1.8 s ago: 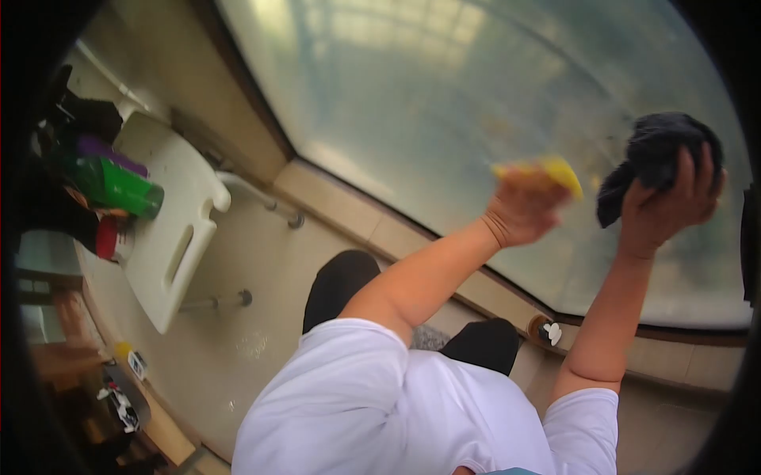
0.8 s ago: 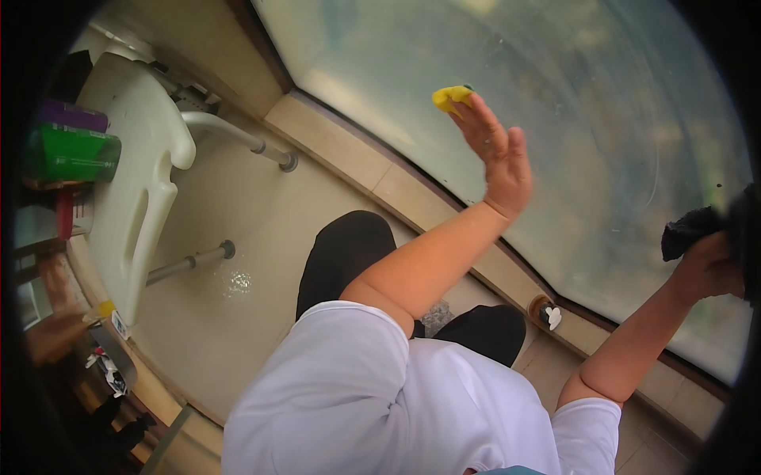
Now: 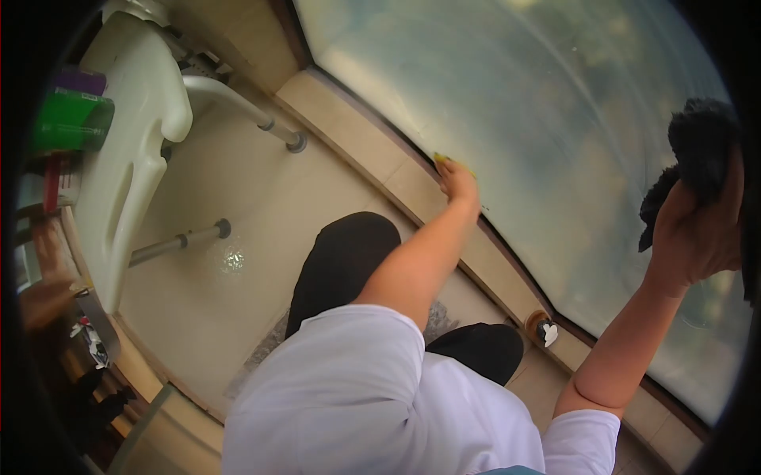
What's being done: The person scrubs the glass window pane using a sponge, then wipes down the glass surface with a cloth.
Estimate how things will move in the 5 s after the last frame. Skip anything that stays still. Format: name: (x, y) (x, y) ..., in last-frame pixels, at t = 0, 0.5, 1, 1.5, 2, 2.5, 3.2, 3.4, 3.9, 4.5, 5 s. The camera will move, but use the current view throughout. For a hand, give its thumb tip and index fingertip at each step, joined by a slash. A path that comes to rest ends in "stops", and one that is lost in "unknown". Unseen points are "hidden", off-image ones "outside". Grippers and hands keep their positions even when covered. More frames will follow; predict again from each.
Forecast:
yellow and green sponge: (446, 163) (438, 166) (487, 214) (482, 197) (484, 183) (497, 158) (577, 148) (616, 145) (641, 229) (653, 235) (675, 304)
dark gray cloth: (698, 154) (682, 154) (680, 147) (673, 148) (673, 151) (665, 133) (614, 153) (591, 147) (605, 250) (605, 262) hidden
left hand: (437, 150)/(432, 149) (436, 159)/(435, 158) (462, 185)/(453, 177) (462, 181)/(452, 173) (462, 167)/(457, 163) (485, 146)/(478, 142) (636, 196)/(627, 116) (605, 160)/(591, 95) (598, 269)/(628, 241) (588, 266)/(626, 261) unknown

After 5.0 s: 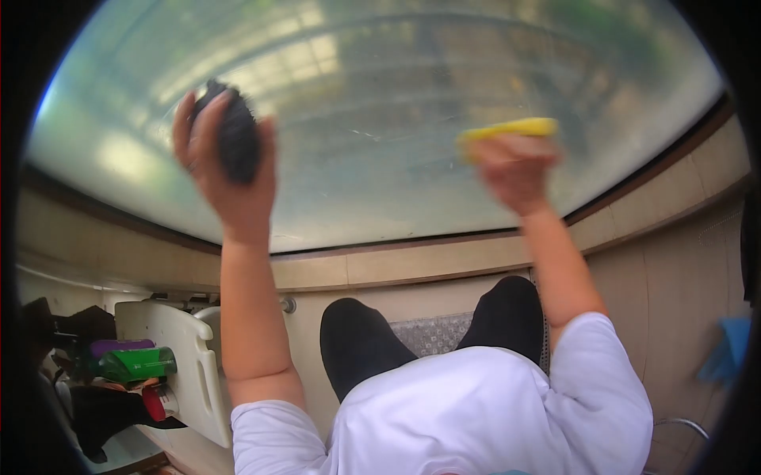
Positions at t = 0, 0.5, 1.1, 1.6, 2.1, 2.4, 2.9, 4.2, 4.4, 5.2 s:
yellow and green sponge: (511, 131) (425, 122) (553, 160) (572, 189) (611, 172) (592, 206) (612, 200) (498, 213) (498, 213) (358, 269)
dark gray cloth: (230, 133) (271, 119) (309, 121) (378, 136) (461, 142) (479, 146) (481, 149) (470, 154) (458, 152) (357, 291)
left hand: (273, 122)/(229, 101) (324, 109)/(289, 82) (342, 107)/(307, 86) (402, 131)/(386, 107) (477, 147)/(481, 129) (486, 146)/(495, 132) (481, 145)/(494, 134) (483, 157)/(491, 147) (476, 161)/(489, 158) (368, 289)/(360, 281)
right hand: (498, 155)/(486, 143) (389, 169)/(393, 144) (521, 173)/(553, 166) (561, 199)/(557, 194) (582, 184)/(596, 180) (559, 210)/(555, 211) (581, 209)/(572, 210) (448, 225)/(444, 223) (448, 228)/(446, 227) (419, 269)/(417, 268)

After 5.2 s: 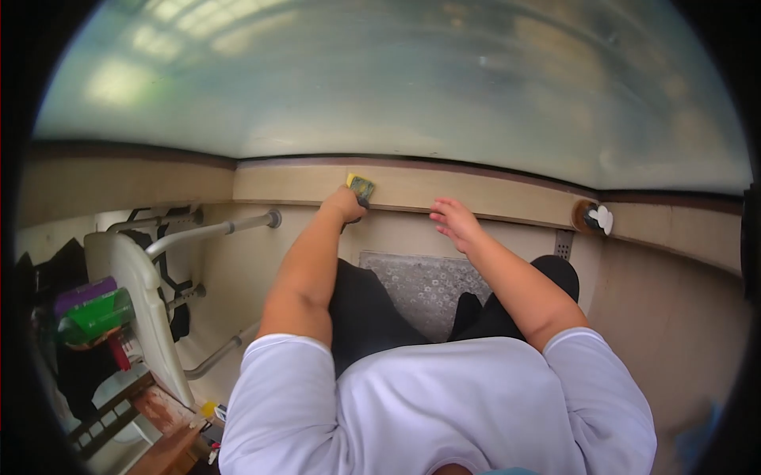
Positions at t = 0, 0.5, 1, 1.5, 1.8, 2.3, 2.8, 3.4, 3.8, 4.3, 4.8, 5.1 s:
yellow and green sponge: (360, 188) (556, 187) (506, 174) (523, 173) (483, 168) (507, 172) (473, 167) (493, 168) (502, 165) (526, 165) (612, 184) (579, 181)
dark gray cloth: (354, 215) (370, 114) (385, 64) (404, 70) (407, 73) (414, 77) (418, 80) (422, 82) (423, 85) (426, 85) (447, 88) (448, 90)
left hand: (369, 215)/(360, 202) (419, 113)/(390, 87) (418, 56)/(418, 33) (435, 59)/(426, 38) (436, 59)/(431, 40) (441, 64)/(435, 43) (442, 68)/(440, 49) (447, 73)/(446, 56) (446, 76)/(449, 57) (443, 74)/(444, 54) (452, 70)/(461, 56) (451, 70)/(460, 59)
right hand: (437, 203)/(435, 200) (560, 187)/(556, 181) (520, 177)/(520, 177) (520, 171)/(521, 170) (501, 165)/(500, 163) (502, 168)/(503, 164) (480, 163)/(478, 160) (498, 167)/(496, 165) (519, 167)/(516, 161) (549, 169)/(547, 167) (604, 180)/(602, 181) (582, 178)/(579, 178)

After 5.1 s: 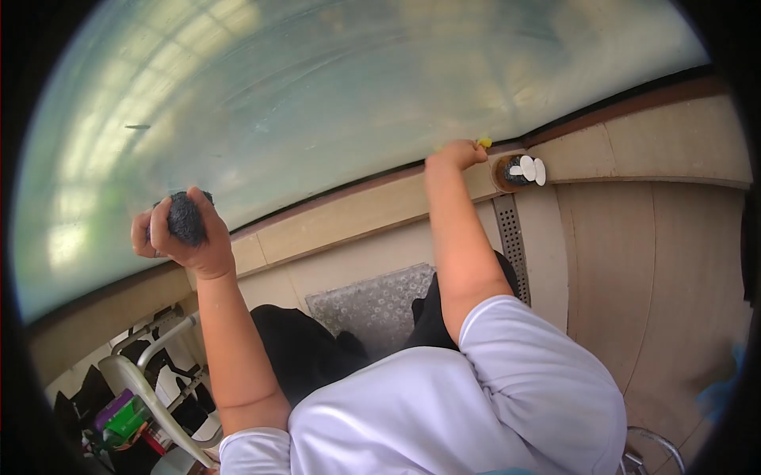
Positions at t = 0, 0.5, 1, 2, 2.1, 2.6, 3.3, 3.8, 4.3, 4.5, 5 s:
yellow and green sponge: (482, 142) (533, 123) (496, 130) (277, 195) (272, 192) (296, 184) (286, 175) (311, 159) (311, 179) (226, 229) (236, 205)
dark gray cloth: (184, 218) (188, 216) (195, 216) (287, 259) (289, 254) (388, 177) (172, 162) (79, 262) (99, 245) (138, 205) (144, 208)
left hand: (192, 186)/(166, 199) (203, 184)/(174, 195) (216, 186)/(187, 196) (267, 228)/(281, 208) (262, 211)/(285, 199) (293, 187)/(306, 184) (266, 180)/(278, 176) (292, 165)/(303, 160) (288, 188)/(294, 182) (233, 219)/(238, 210) (233, 213)/(229, 203)
right hand: (478, 141)/(478, 140) (514, 121)/(512, 121) (472, 130)/(468, 129) (277, 203)/(286, 185) (276, 224)/(278, 197) (409, 181)/(430, 146) (200, 155)/(126, 168) (105, 238)/(71, 271) (143, 239)/(82, 250) (194, 208)/(113, 218) (198, 209)/(124, 221)

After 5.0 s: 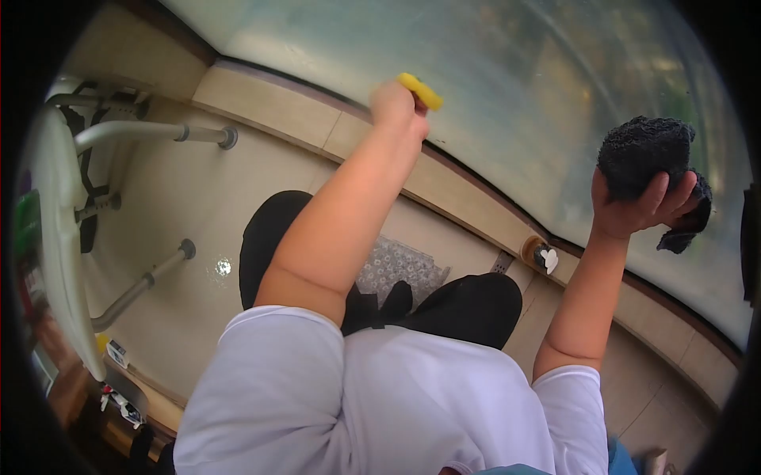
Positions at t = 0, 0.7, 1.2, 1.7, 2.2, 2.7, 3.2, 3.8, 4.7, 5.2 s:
yellow and green sponge: (419, 90) (464, 155) (435, 142) (421, 139) (450, 151) (423, 141) (421, 136) (426, 144) (443, 154) (412, 134)
dark gray cloth: (652, 166) (625, 144) (632, 155) (649, 169) (649, 171) (646, 171) (632, 153) (629, 153) (622, 153) (622, 152)
left hand: (407, 90)/(413, 79) (435, 136)/(434, 129) (430, 135)/(428, 135) (429, 137)/(427, 136) (444, 146)/(442, 147) (433, 140)/(432, 141) (432, 139)/(430, 137) (430, 141)/(429, 140) (439, 149)/(437, 149) (417, 136)/(415, 134)
right hand: (596, 160)/(664, 166) (572, 135)/(632, 134) (594, 168)/(651, 153) (615, 167)/(681, 175) (612, 146)/(678, 174) (612, 149)/(673, 174) (600, 152)/(670, 162) (594, 145)/(661, 160) (588, 142)/(652, 152) (588, 141)/(652, 153)

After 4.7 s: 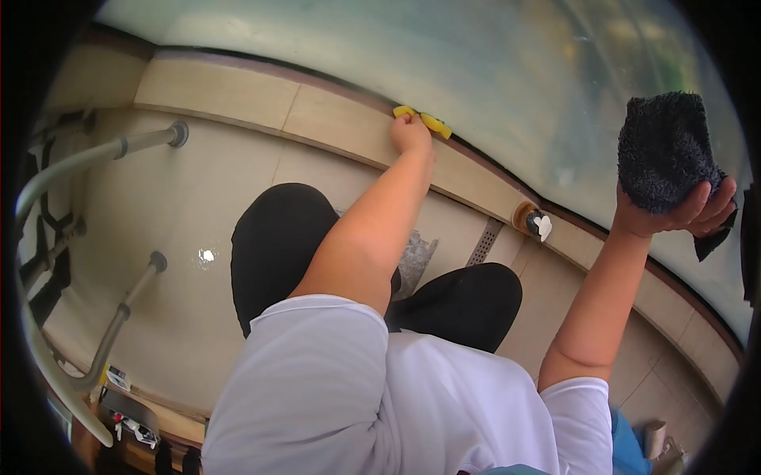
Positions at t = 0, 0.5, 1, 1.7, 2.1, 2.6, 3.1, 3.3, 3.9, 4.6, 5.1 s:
yellow and green sponge: (423, 120) (386, 100) (452, 127) (425, 114) (482, 137) (471, 139) (484, 138) (458, 130) (528, 162) (395, 97) (436, 105)
dark gray cloth: (666, 156) (666, 155) (666, 155) (662, 152) (662, 151) (663, 153) (658, 149) (656, 146) (656, 147) (655, 148) (710, 108)
left hand: (418, 115)/(416, 115) (393, 102)/(390, 100) (429, 115)/(426, 113) (433, 115)/(429, 112) (470, 128)/(464, 126) (464, 129)/(459, 126) (475, 133)/(469, 128) (460, 128)/(454, 124) (503, 150)/(506, 147) (407, 95)/(408, 88) (419, 100)/(413, 96)
right hand: (620, 128)/(705, 170) (623, 128)/(703, 170) (624, 131)/(706, 173) (619, 140)/(702, 174) (618, 140)/(700, 170) (621, 154)/(699, 167) (620, 156)/(690, 162) (620, 153)/(689, 159) unknown

